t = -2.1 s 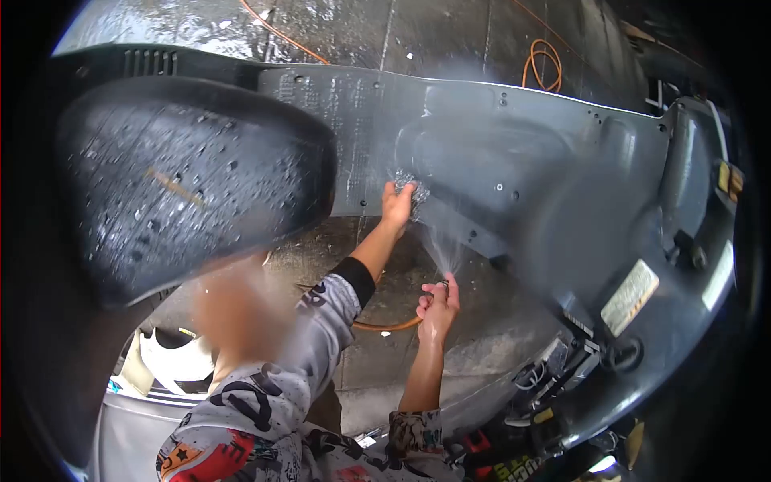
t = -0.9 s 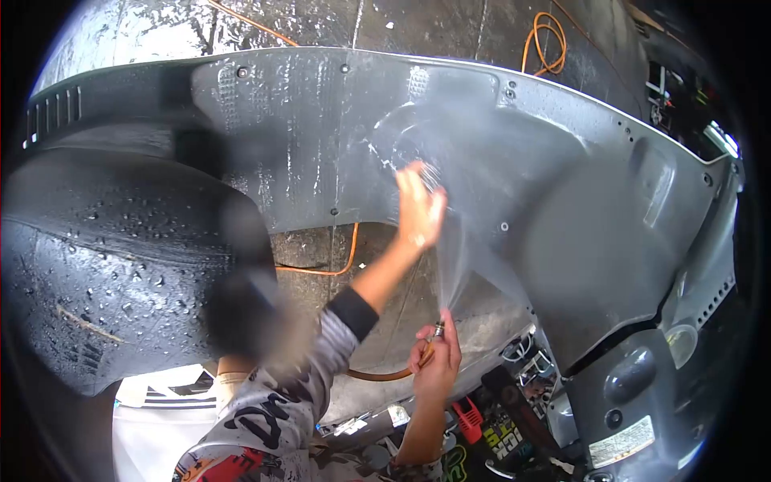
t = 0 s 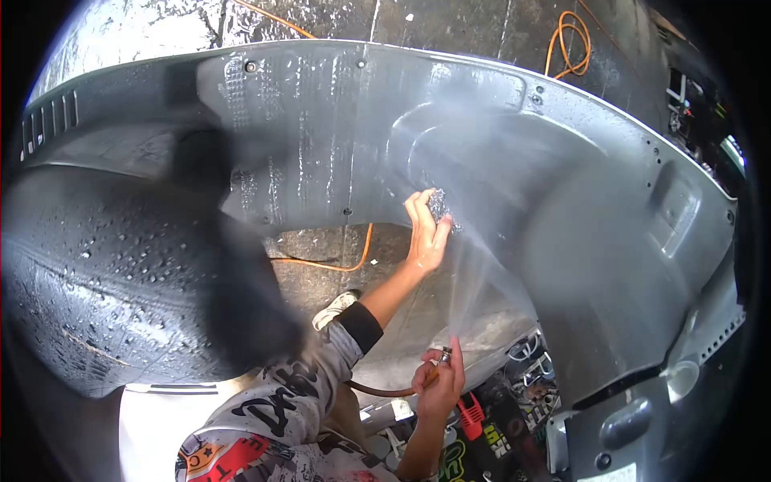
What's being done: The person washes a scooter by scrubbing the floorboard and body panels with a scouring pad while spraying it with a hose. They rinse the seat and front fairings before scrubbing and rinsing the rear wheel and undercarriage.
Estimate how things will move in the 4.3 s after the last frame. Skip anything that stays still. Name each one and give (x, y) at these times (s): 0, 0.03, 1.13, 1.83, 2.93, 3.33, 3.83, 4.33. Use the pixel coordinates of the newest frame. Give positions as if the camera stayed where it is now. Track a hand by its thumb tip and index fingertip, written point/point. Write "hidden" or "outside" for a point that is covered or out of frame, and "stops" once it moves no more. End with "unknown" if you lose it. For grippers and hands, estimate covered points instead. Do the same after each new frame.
steel wool scouring pad: (438, 205) (435, 203) (426, 179) (424, 177) (442, 206) (413, 171) (431, 195) (412, 179)
left hand: (442, 209)/(427, 188) (444, 211)/(429, 190) (424, 167)/(418, 172) (419, 167)/(416, 171) (437, 196)/(432, 201) (408, 164)/(405, 172) (421, 180)/(418, 188) (405, 170)/(400, 180)

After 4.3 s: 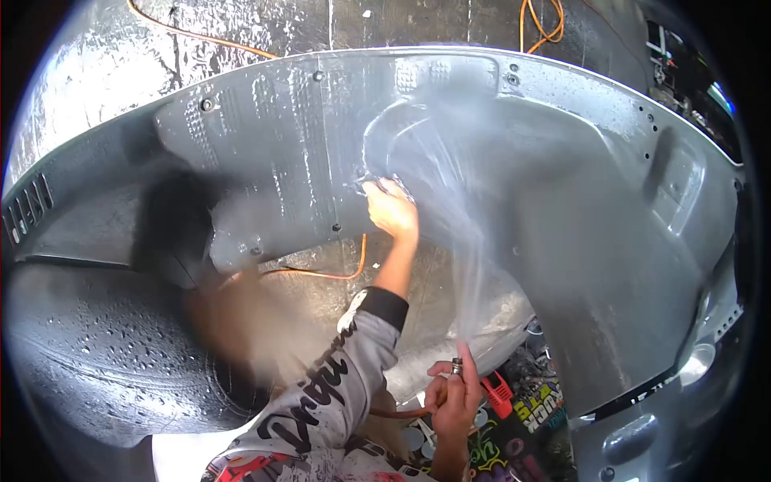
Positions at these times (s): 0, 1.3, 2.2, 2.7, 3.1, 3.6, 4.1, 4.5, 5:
steel wool scouring pad: (393, 186) (399, 185) (380, 173) (413, 184) (379, 167) (433, 241) (251, 307) (269, 453) (261, 458)
orange hose with metal nozzle: (457, 366) (462, 364) (466, 375) (448, 380) (458, 375) (414, 367) (409, 353) (385, 360) (329, 411)
left hand: (384, 178)/(380, 188) (391, 175)/(387, 183) (385, 169)/(384, 179) (410, 175)/(400, 179) (373, 161)/(369, 170) (433, 225)/(416, 219) (255, 304)/(239, 290) (222, 423)/(226, 421) (256, 457)/(252, 457)
right hand: (455, 375)/(459, 343) (461, 366)/(465, 335) (462, 391)/(469, 357) (446, 392)/(451, 358) (456, 387)/(463, 354) (408, 375)/(411, 343) (411, 358)/(411, 336) (385, 364)/(376, 354) (327, 418)/(320, 403)

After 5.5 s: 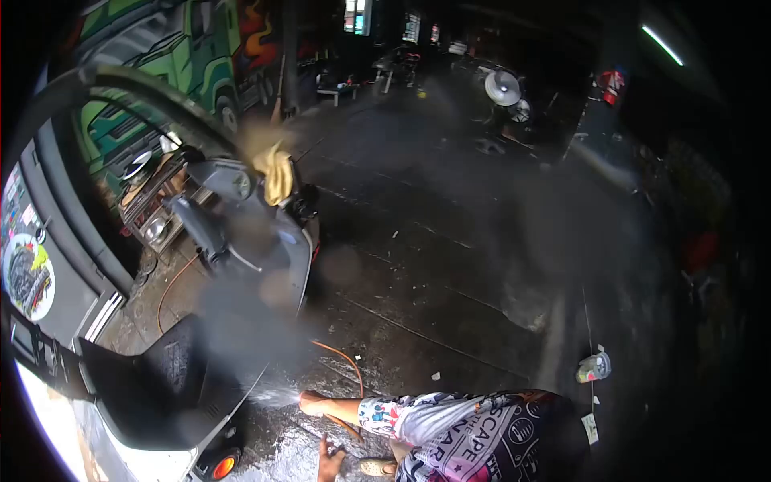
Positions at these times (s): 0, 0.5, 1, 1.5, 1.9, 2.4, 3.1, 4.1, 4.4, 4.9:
steel wool scouring pad: (339, 455) hidden hidden hidden (378, 448) outside (394, 391) (424, 262) (430, 232) (402, 220)
orange hose with metal nozzle: (304, 399) (354, 335) (372, 353) (334, 391) (331, 394) (320, 374) (378, 306) (414, 151) (377, 158) (370, 132)
left hand: (342, 452)/(328, 438) (396, 359)/(399, 361) (418, 362)/(418, 363) (385, 404)/(383, 404) (372, 438)/(367, 441) outside (400, 380)/(382, 370) (433, 205)/(427, 206) (432, 222)/(416, 220) (398, 212)/(397, 222)
right hand: (301, 402)/(306, 406) (359, 338)/(360, 343) (367, 347)/(365, 349) (334, 394)/(327, 391) (328, 394)/(322, 391) (319, 375)/(314, 371) (378, 306)/(371, 307) (422, 145)/(423, 149) (388, 141)/(383, 145) (372, 131)/(368, 135)

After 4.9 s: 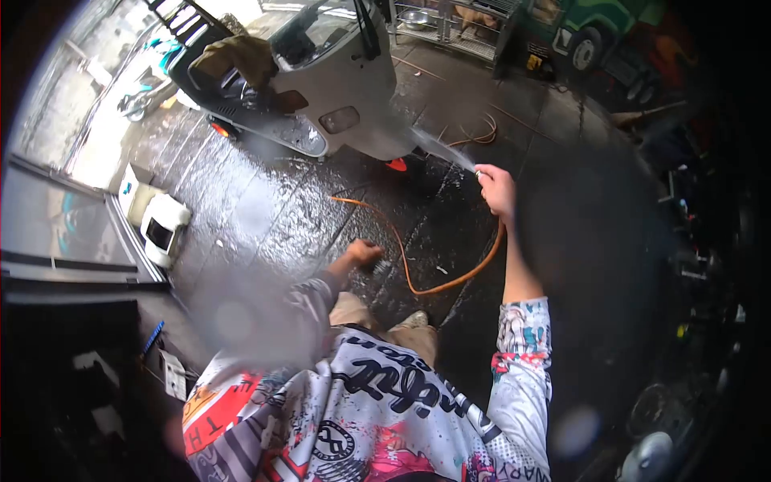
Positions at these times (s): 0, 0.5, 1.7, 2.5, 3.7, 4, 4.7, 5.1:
steel wool scouring pad: (372, 257) hidden (552, 210) (545, 109) hidden hidden (299, 17) (302, 27)
orange hose with metal nozzle: (479, 174) (509, 102) (491, 35) (433, 11) (322, 1) (295, 14) (298, 37) (299, 26)
left hand: (381, 250)/(376, 251) (334, 341)/(324, 348) (543, 201)/(542, 215) (536, 104)/(541, 115) (433, 23)/(438, 30) (402, 14)/(407, 20) (296, 15)/(300, 21) (300, 28)/(303, 31)
right hand: (480, 175)/(474, 171) (513, 101)/(504, 97) (493, 34)/(487, 37) (433, 10)/(429, 13) outside/(321, 3) (296, 12)/(297, 16) (298, 36)/(298, 42) (300, 24)/(305, 27)

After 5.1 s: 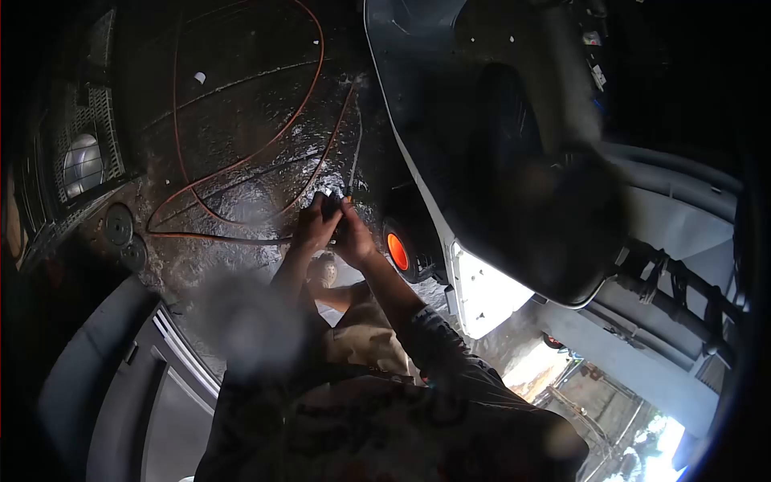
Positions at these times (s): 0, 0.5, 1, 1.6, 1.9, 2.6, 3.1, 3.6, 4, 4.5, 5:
steel wool scouring pad: (330, 206) (409, 188) (403, 176) (402, 187) (400, 181) (402, 162) (392, 148) (410, 153) (389, 153) (400, 154) (400, 153)
orange hose with metal nozzle: (347, 201) (363, 189) (366, 184) (375, 181) (377, 183) (363, 186) (365, 184) (366, 190) (356, 201) (357, 190) (367, 192)
left hand: (339, 208)/(330, 199) (363, 203)/(360, 204) (371, 196)/(369, 189) (377, 193)/(374, 178) (378, 191)/(378, 177) (364, 196)/(364, 181) (365, 194)/(365, 179) (371, 190)/(375, 187) (352, 223)/(354, 216) (358, 202)/(362, 190) (369, 202)/(372, 191)
right hand: (344, 202)/(324, 204) (415, 189)/(404, 182) (402, 175)/(401, 173) (407, 191)/(396, 183) (406, 192)/(400, 189) (403, 167)/(403, 167) (392, 156)/(394, 154) (413, 155)/(410, 151) (394, 160)/(395, 154) (397, 156)/(399, 155) (401, 156)/(404, 155)

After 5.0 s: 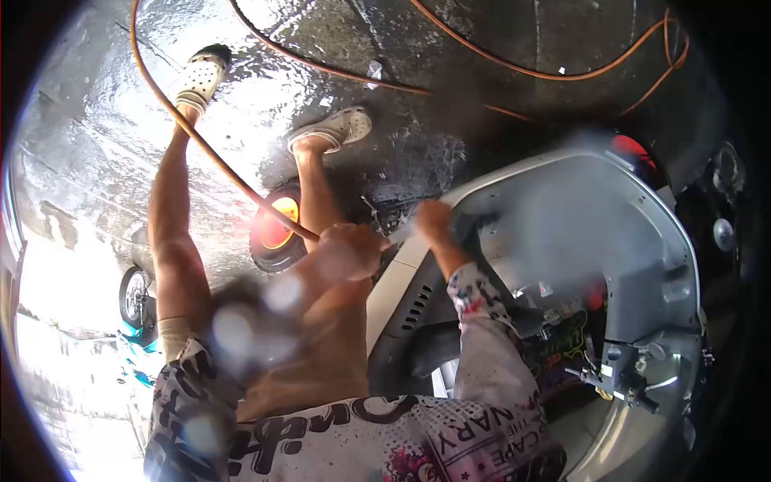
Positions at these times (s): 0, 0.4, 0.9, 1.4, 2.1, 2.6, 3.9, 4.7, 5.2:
steel wool scouring pad: (424, 212) (431, 201) (396, 235) (342, 229) (337, 99) (353, 187) (422, 236) (427, 216) (420, 231)
orange hose with metal nozzle: (383, 245) (387, 239) (391, 239) (368, 237) (328, 215) (356, 262) (381, 275) stops
left hand: (371, 262)/(386, 247) (372, 253)/(383, 242) (385, 262)/(401, 248) (368, 242)/(363, 212) (289, 137)/(325, 117) (359, 204)/(357, 196) (428, 235)/(423, 228) (419, 221)/(414, 217) (414, 236)/(412, 229)
right hand: (422, 215)/(422, 217) (422, 198)/(426, 202) (393, 240)/(397, 237) (352, 221)/(342, 205) (333, 217)/(338, 202) (364, 267)/(363, 255) (386, 282)/(387, 268) stops

